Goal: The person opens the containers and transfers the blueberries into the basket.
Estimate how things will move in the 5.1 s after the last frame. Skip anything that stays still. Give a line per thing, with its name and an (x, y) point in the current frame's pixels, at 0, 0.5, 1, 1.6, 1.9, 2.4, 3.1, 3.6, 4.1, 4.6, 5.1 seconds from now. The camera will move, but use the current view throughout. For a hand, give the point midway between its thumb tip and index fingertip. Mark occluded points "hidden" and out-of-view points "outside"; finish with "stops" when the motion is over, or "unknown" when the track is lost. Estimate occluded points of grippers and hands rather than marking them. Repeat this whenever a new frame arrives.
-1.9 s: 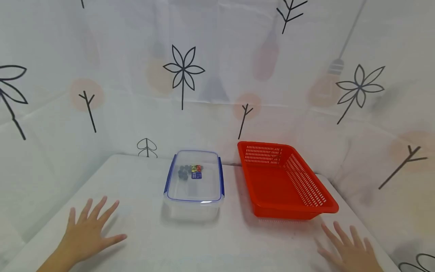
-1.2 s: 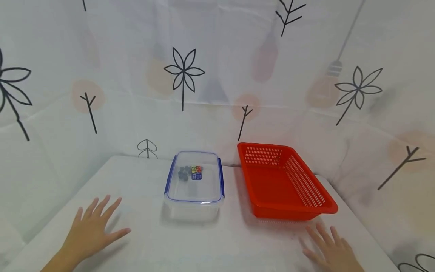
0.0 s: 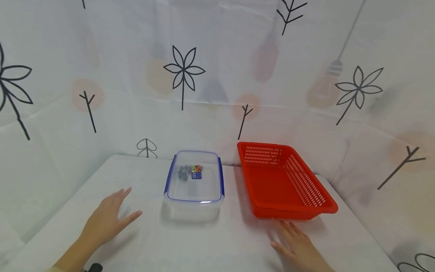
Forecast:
left hand: (141, 201) (149, 193) (154, 185) (162, 181) (165, 179) (172, 179) (173, 178) (173, 177) (175, 175) (173, 186) (166, 179)
right hand: (278, 232) (261, 228) (252, 215) (238, 192) (232, 186) (228, 183) stops

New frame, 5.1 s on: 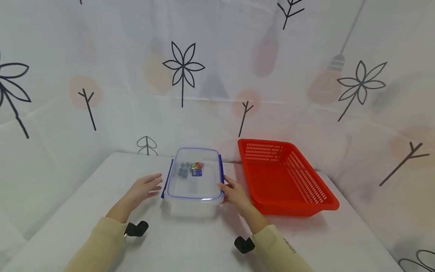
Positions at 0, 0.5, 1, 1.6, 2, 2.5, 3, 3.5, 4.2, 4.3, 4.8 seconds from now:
left hand: (166, 177) (176, 177) (177, 178) (177, 178) (178, 178) (177, 179) (177, 178) (179, 183) stops
right hand: (227, 179) (227, 180) (229, 179) (227, 187) (231, 186) (227, 188) (230, 186) (221, 185) stops

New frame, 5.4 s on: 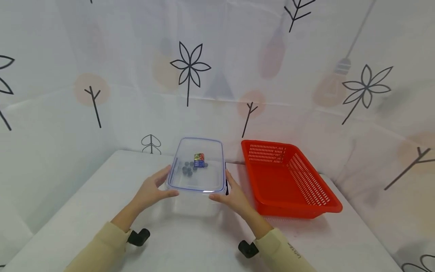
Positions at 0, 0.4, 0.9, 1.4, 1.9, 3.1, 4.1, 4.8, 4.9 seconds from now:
clear lid with blue rim: (198, 164) (193, 160) (176, 161) (159, 164) (141, 166) (123, 192) (126, 196) stops
left hand: (181, 179) (174, 176) (155, 180) (134, 183) (110, 185) (92, 210) (100, 211) (140, 188) (145, 187)
right hand: (223, 181) (219, 178) (198, 179) (179, 183) (158, 186) (138, 213) (147, 212) (153, 218) (154, 220)

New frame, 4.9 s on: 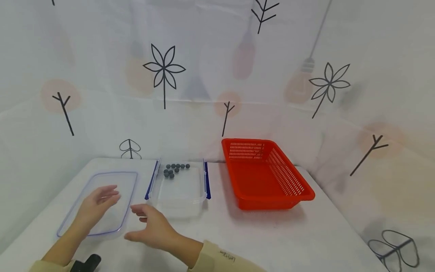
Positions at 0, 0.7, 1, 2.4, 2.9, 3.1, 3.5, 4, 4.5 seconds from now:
left hand: (123, 191) (154, 183) (157, 186) stops
right hand: (132, 223) (140, 226) (149, 226) (184, 168) (186, 158) (188, 154) (192, 151) (192, 163) (190, 170)

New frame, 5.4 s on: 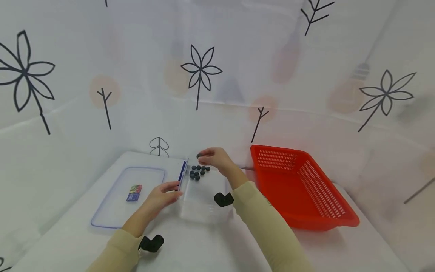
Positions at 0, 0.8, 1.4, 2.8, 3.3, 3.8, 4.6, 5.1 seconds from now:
clear container with blue latches: (206, 190) (207, 190) (212, 195) (219, 202) stops
blueberry: (198, 156) (231, 168) (262, 176) (296, 162) (275, 190) (275, 190) hidden hidden
left hand: (186, 188) (186, 189) (189, 194) (196, 203) stops
right hand: (205, 158) (235, 169) (263, 175) (301, 159) (308, 160) (306, 168) (292, 183) (275, 181)

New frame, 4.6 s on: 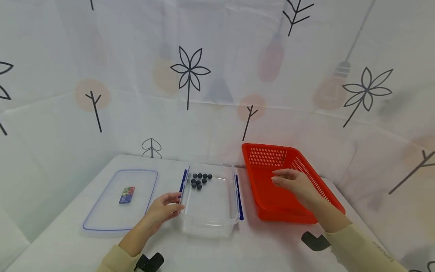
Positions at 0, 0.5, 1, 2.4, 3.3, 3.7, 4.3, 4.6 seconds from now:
blueberry: (209, 177) (209, 177) (209, 177) (209, 177) (209, 177) (209, 177) (202, 171) (199, 168)
right hand: (280, 177) (264, 176) (251, 175) (220, 160) (215, 162) (214, 174) (214, 181) (212, 176)

